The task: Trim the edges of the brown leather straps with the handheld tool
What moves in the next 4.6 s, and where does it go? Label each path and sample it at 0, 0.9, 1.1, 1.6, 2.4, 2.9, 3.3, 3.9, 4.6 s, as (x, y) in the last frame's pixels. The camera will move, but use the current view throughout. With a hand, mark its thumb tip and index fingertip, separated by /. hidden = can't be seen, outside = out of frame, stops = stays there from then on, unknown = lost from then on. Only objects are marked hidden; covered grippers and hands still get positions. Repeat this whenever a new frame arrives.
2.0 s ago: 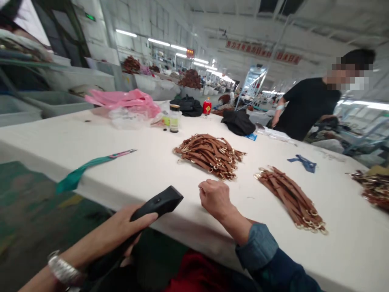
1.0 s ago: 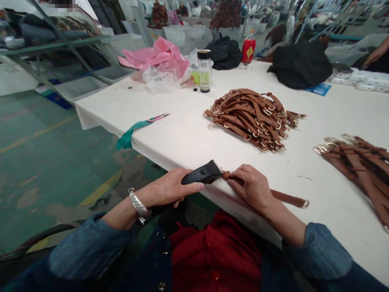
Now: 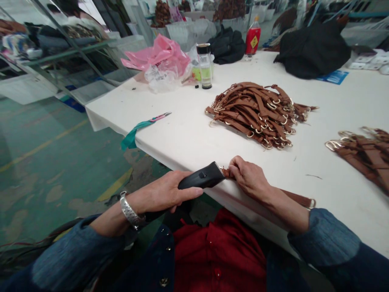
black handheld electric trimmer: (196, 180) (200, 171) (205, 170) (210, 165) (208, 166) (203, 168) (209, 167) (208, 167) (208, 161)
brown leather strap with gold buckle: (277, 191) (289, 196) (288, 195) (293, 195) (273, 189) stops
left hand: (203, 192)/(198, 193) (207, 181)/(194, 184) (211, 180)/(197, 179) (216, 175)/(200, 173) (214, 177)/(200, 177) (208, 179)/(195, 179) (215, 178)/(201, 177) (215, 176)/(199, 178) (217, 169)/(198, 175)
right hand: (231, 168)/(231, 170) (229, 167)/(230, 171) (228, 166)/(229, 171) (233, 170)/(228, 167) (238, 180)/(233, 178) (237, 179)/(232, 178) (237, 178)/(233, 178) (241, 177)/(234, 176) (242, 178)/(234, 177)

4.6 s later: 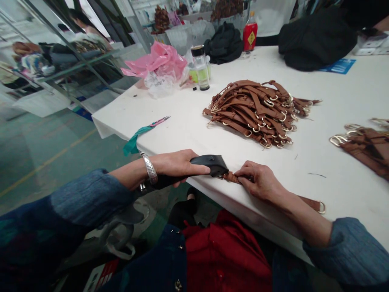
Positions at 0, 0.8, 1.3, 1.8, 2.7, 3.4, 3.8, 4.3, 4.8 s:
black handheld electric trimmer: (204, 163) (215, 169) (212, 170) (210, 172) (202, 183) (203, 170) (210, 174) (200, 173) (209, 170)
brown leather strap with gold buckle: (275, 191) (274, 190) (276, 191) (272, 197) (273, 184) (274, 180) (275, 180) (274, 180) (279, 180)
left hand: (212, 172)/(195, 177) (222, 183)/(207, 183) (221, 183)/(206, 186) (216, 183)/(202, 187) (205, 196)/(201, 189) (210, 181)/(196, 183) (216, 186)/(203, 185) (205, 184)/(191, 185) (217, 183)/(204, 183)
right hand: (241, 179)/(233, 178) (240, 179)/(247, 176) (244, 180)/(249, 181) (247, 180)/(244, 181) (250, 181)/(240, 180) (250, 180)/(238, 178) (249, 180)/(237, 177) stops

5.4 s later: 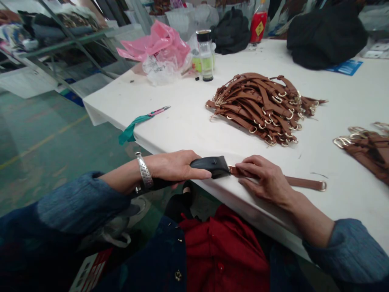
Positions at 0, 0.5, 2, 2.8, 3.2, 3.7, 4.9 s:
black handheld electric trimmer: (204, 165) (203, 166) (217, 163) (217, 163) (215, 160) (214, 159) (221, 172)
brown leather strap with gold buckle: (284, 179) (279, 179) (284, 179) (287, 180) (287, 180) (287, 180) (292, 197)
left hand: (213, 176)/(197, 179) (209, 176)/(197, 177) (227, 174)/(207, 175) (227, 175)/(206, 175) (224, 172)/(206, 174) (223, 169)/(206, 173) (230, 185)/(213, 186)
right hand: (243, 177)/(236, 168) (239, 173)/(236, 176) (242, 164)/(243, 170) (250, 172)/(247, 174) (250, 171)/(247, 174) (249, 174)/(245, 174) (251, 193)/(249, 192)

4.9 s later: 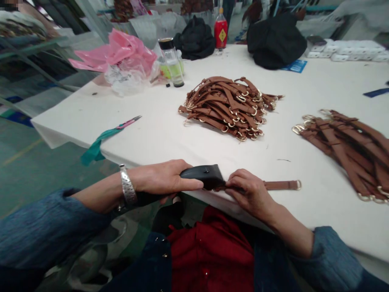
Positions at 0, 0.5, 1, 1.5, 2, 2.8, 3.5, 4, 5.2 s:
black handheld electric trimmer: (197, 175) (181, 180) (167, 184) (169, 191) (169, 191) (164, 189) (162, 185) (164, 173) (186, 162)
brown leather strap with gold buckle: (265, 186) (302, 155) (347, 148) hidden hidden hidden hidden hidden hidden
brown leather strap with gold buckle: hidden hidden hidden hidden (223, 104) (182, 13) (233, 166) (231, 169) (232, 175)
brown leather strap with gold buckle: hidden hidden hidden hidden (224, 100) (181, 5) (232, 163) (214, 160) (214, 160)
right hand: (230, 189)/(228, 189) (284, 148)/(275, 149) (330, 109)/(328, 100) (224, 123)/(227, 113) (224, 103)/(226, 107) (201, 13)/(193, 14) (274, 176)/(254, 162) (215, 173)/(206, 170) (217, 173)/(215, 176)

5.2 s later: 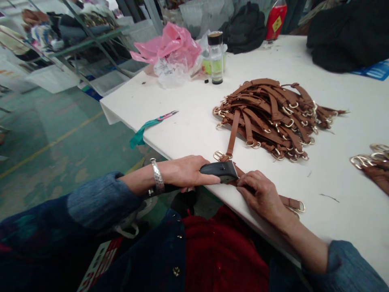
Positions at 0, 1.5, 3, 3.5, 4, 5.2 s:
black handheld electric trimmer: (215, 170) (210, 169) (219, 171) (200, 155) (204, 165) (202, 164)
brown leather strap with gold buckle: (258, 195) (253, 191) (256, 192) (242, 190) (242, 190) (239, 198)
brown leather strap with gold buckle: (242, 174) (242, 174) (242, 174) (250, 178) (251, 181) (258, 185)
left hand: (220, 181)/(207, 184) (217, 179)/(201, 182) (225, 184)/(208, 186) (205, 165)/(191, 167) (210, 179)/(196, 175) (205, 176)/(195, 172)
right hand: (242, 186)/(239, 189) (242, 187)/(240, 188) (241, 186)/(242, 188) (237, 175)/(237, 169) (236, 175)/(234, 169) (229, 180)/(229, 169)

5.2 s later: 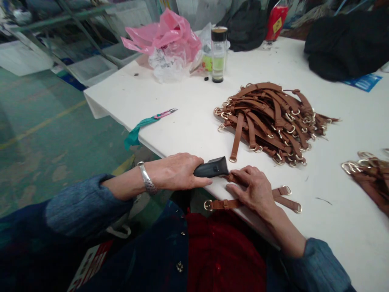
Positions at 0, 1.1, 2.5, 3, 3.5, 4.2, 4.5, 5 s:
black handheld electric trimmer: (207, 170) (220, 174) (218, 176) (213, 174) (205, 155) (197, 167) (208, 164) (203, 171)
left hand: (213, 183)/(200, 177) (224, 188)/(206, 177) (220, 188)/(206, 180) (217, 188)/(204, 180) (211, 169)/(195, 170) (207, 177)/(191, 180) (215, 174)/(196, 177) (210, 181)/(194, 184)
right hand: (232, 184)/(232, 173) (237, 182)/(231, 178) (239, 182)/(234, 181) (239, 182)/(232, 180) (239, 183)/(232, 178) (239, 182)/(231, 177) stops

